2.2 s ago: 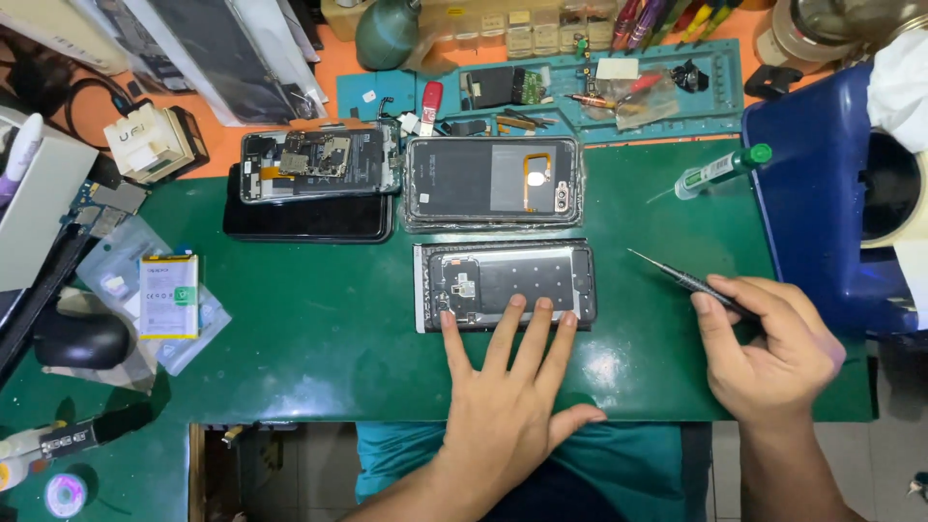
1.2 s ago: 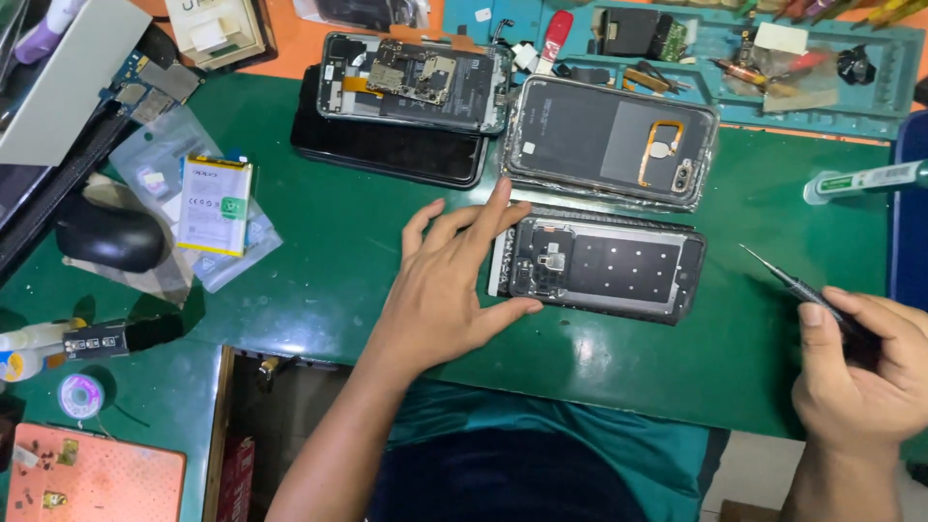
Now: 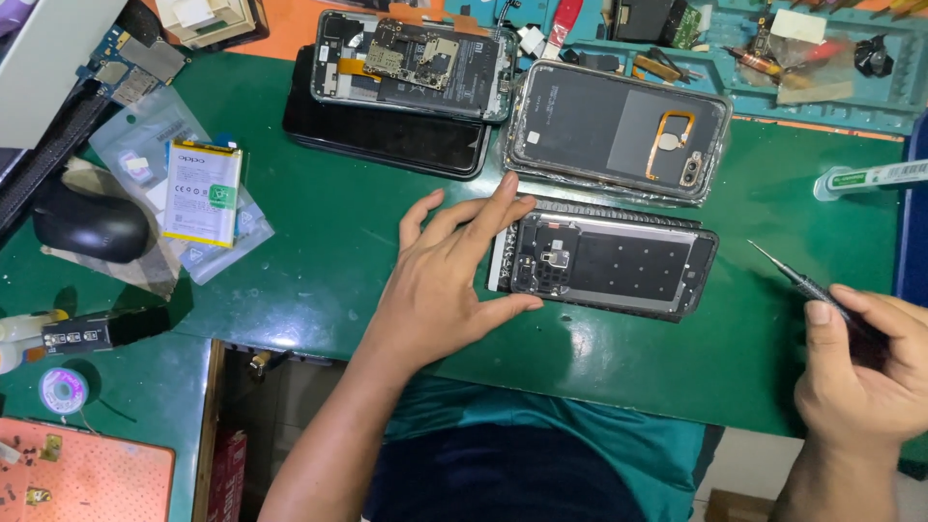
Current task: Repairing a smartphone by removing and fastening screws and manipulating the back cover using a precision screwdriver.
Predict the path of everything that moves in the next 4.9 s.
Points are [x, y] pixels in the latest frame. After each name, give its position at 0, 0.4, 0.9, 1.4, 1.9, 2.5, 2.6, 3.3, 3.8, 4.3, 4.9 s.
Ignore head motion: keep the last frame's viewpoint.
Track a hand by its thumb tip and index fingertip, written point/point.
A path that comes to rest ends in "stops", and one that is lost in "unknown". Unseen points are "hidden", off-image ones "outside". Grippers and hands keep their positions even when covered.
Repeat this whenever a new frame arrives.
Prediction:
precision screwdriver with red cap: [812, 291] [812, 291] [804, 291] [817, 284] [811, 283] [825, 268] [828, 267] [822, 272] [826, 277] [826, 279] [817, 275]
left hand: [541, 308]/[507, 185] [543, 306]/[506, 178] [546, 304]/[516, 183] [549, 314]/[520, 194] [556, 308]/[539, 189] [587, 169]/[617, 42] [586, 177]/[631, 37] [569, 105]/[619, 71] [599, 84]/[628, 67] [578, 103]/[601, 92] [589, 147]/[633, 104]
right hand: [824, 300]/[843, 295] [823, 299]/[843, 298] [815, 298]/[832, 295] [817, 283]/[834, 286] [809, 286]/[820, 282] [824, 280]/[844, 267] [822, 276]/[841, 267] [815, 282]/[836, 274] [814, 285]/[839, 274] [813, 289]/[839, 275] [811, 285]/[829, 274]

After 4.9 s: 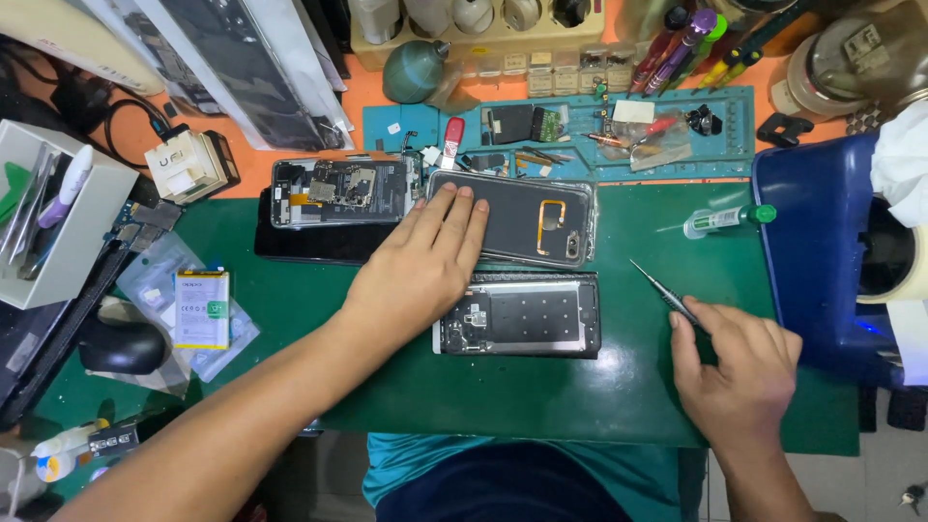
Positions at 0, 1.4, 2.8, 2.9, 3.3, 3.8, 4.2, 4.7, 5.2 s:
dark phone back cover with orange flex cable: [509, 220] [498, 222] [556, 206] [588, 194] [519, 413] [492, 412] [461, 404] [464, 404] [452, 402]
left hand: [459, 241]/[484, 205] [446, 240]/[457, 252] [422, 228]/[428, 170] [421, 230]/[428, 170] [411, 297]/[459, 279] [449, 411]/[424, 357] [414, 414]/[392, 352] [447, 386]/[421, 331] [554, 347]/[543, 272]
right hand: [678, 314]/[688, 303] [560, 258]/[562, 270] [556, 251]/[560, 247] [573, 246]/[583, 249] [548, 425]/[534, 413] [495, 463]/[502, 391] [510, 404]/[509, 380] [675, 316]/[680, 305] [700, 339]/[687, 307]

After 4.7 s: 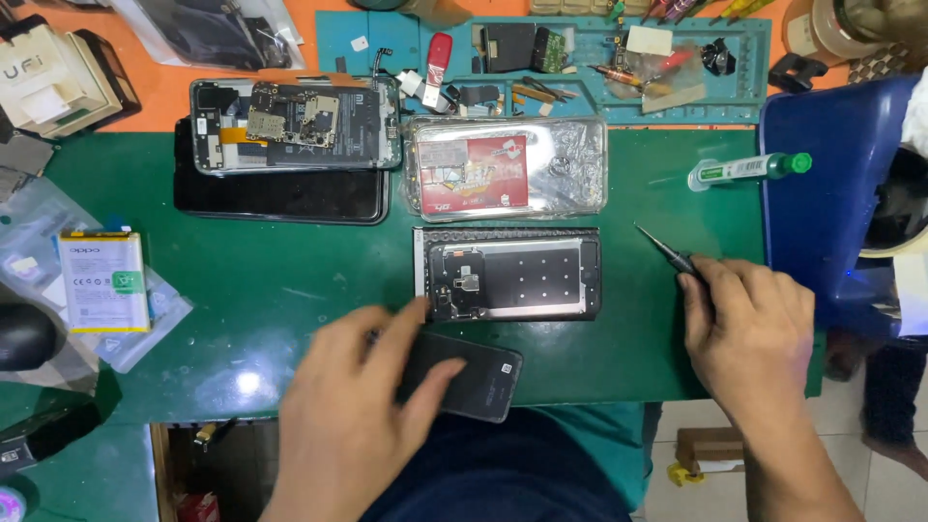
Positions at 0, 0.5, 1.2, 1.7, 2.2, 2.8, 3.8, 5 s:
precision screwdriver with red cap: [686, 267] [707, 281] [631, 248] [616, 249] [594, 235] [608, 274] [597, 275] [614, 295]
left hand: [455, 365]/[420, 302] [572, 313]/[565, 227] [550, 328]/[561, 238] [547, 329]/[567, 232] [540, 333]/[558, 236] [542, 335]/[560, 236] [542, 333]/[561, 235] [541, 329]/[564, 267]
right hand: [690, 274]/[697, 262] [728, 299]/[720, 265] [661, 271]/[641, 238] [652, 277]/[626, 250] [646, 249]/[656, 263] [627, 295]/[629, 262] [635, 286]/[647, 298] [632, 320]/[629, 284]

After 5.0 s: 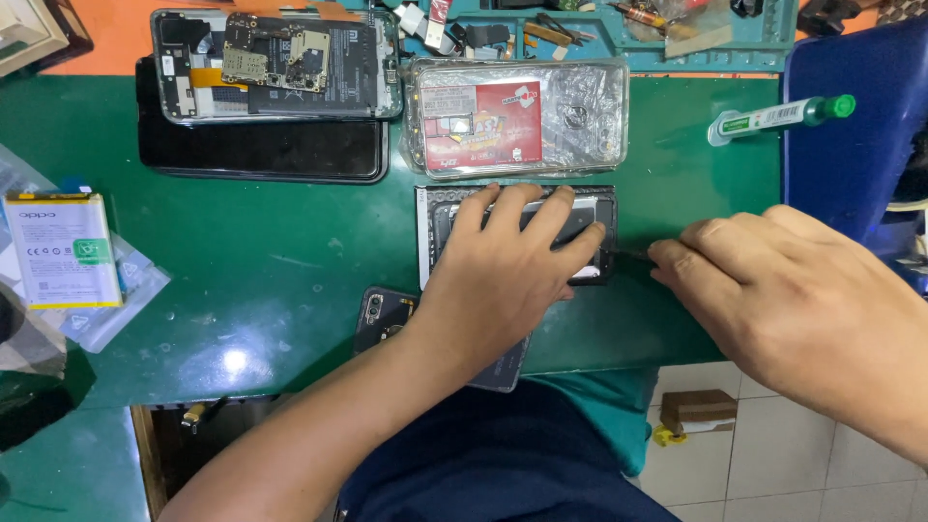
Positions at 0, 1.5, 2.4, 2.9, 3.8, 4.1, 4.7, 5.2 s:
precision screwdriver with red cap: [644, 257] [657, 263] [652, 279] [651, 275] [631, 286] [632, 287] [632, 292] [614, 292]
right hand: [667, 282]/[664, 243] [655, 287]/[690, 260] [667, 306]/[676, 271] [666, 305]/[675, 269] [689, 313]/[657, 290] [691, 315]/[657, 286] [631, 318]/[675, 296] [645, 319]/[661, 316]

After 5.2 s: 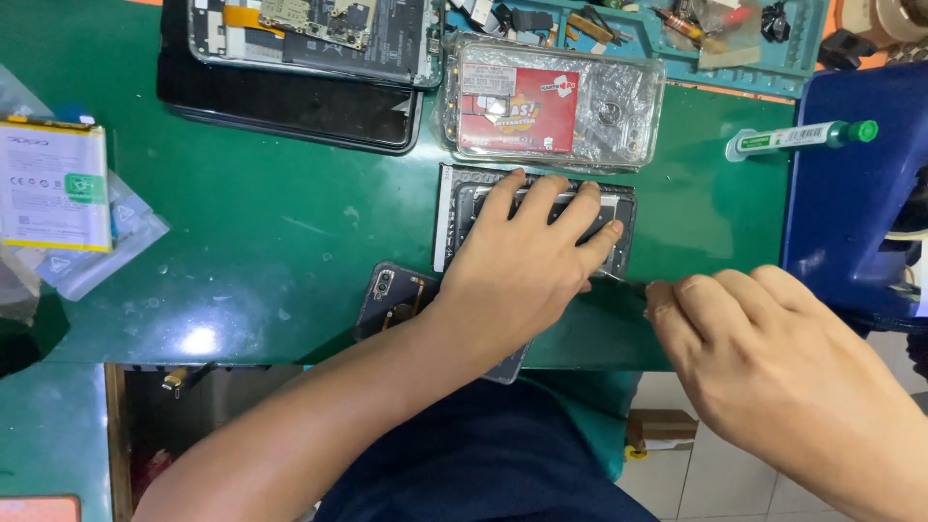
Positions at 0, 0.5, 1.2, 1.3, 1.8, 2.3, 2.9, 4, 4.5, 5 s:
precision screwdriver with red cap: [638, 289] [563, 293] [475, 284] [465, 286] [435, 284] [437, 275] [446, 267] [439, 249] [438, 255] [455, 253]
left hand: [581, 283]/[611, 222] [440, 292]/[465, 190] [442, 289]/[441, 175] [441, 288]/[435, 174] [441, 285]/[425, 161] [437, 282]/[423, 161] [436, 281]/[421, 160] [435, 282]/[425, 159] [435, 279]/[424, 156] [437, 279]/[424, 151]
right hand: [667, 316]/[682, 315] [585, 322]/[573, 290] [521, 304]/[493, 286] [513, 311]/[484, 292] [457, 313]/[450, 281] [460, 296]/[458, 272] [454, 302]/[470, 260] [443, 275]/[476, 249] [466, 271]/[462, 243] [476, 277]/[476, 240]

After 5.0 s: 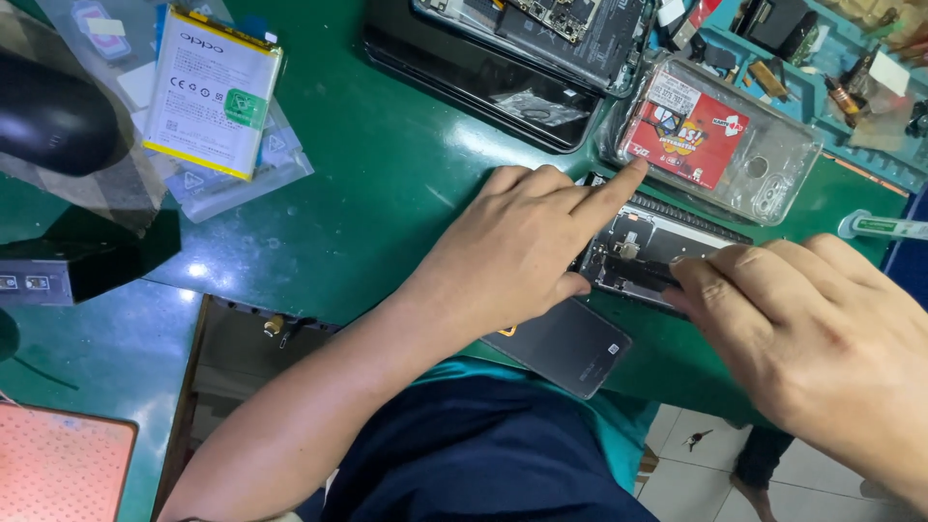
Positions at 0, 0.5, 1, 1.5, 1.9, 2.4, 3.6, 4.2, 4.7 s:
precision screwdriver with red cap: [655, 274] [647, 272] [670, 251] [658, 250] [673, 236] [677, 214] [733, 228] [722, 229] [729, 264]
left hand: [584, 289]/[640, 166] [583, 289]/[646, 164] [586, 290]/[649, 163] [585, 291]/[648, 162] [584, 291]/[647, 164] [583, 290]/[647, 162] [595, 292]/[659, 169] [601, 298]/[663, 172] [603, 296]/[664, 172]
right hand: [674, 303]/[689, 268] [672, 290]/[687, 275] [689, 275]/[701, 237] [703, 274]/[688, 243] [678, 264]/[697, 226] [686, 235]/[706, 209] [739, 247]/[768, 223] [778, 243]/[778, 253] [747, 284]/[776, 270]

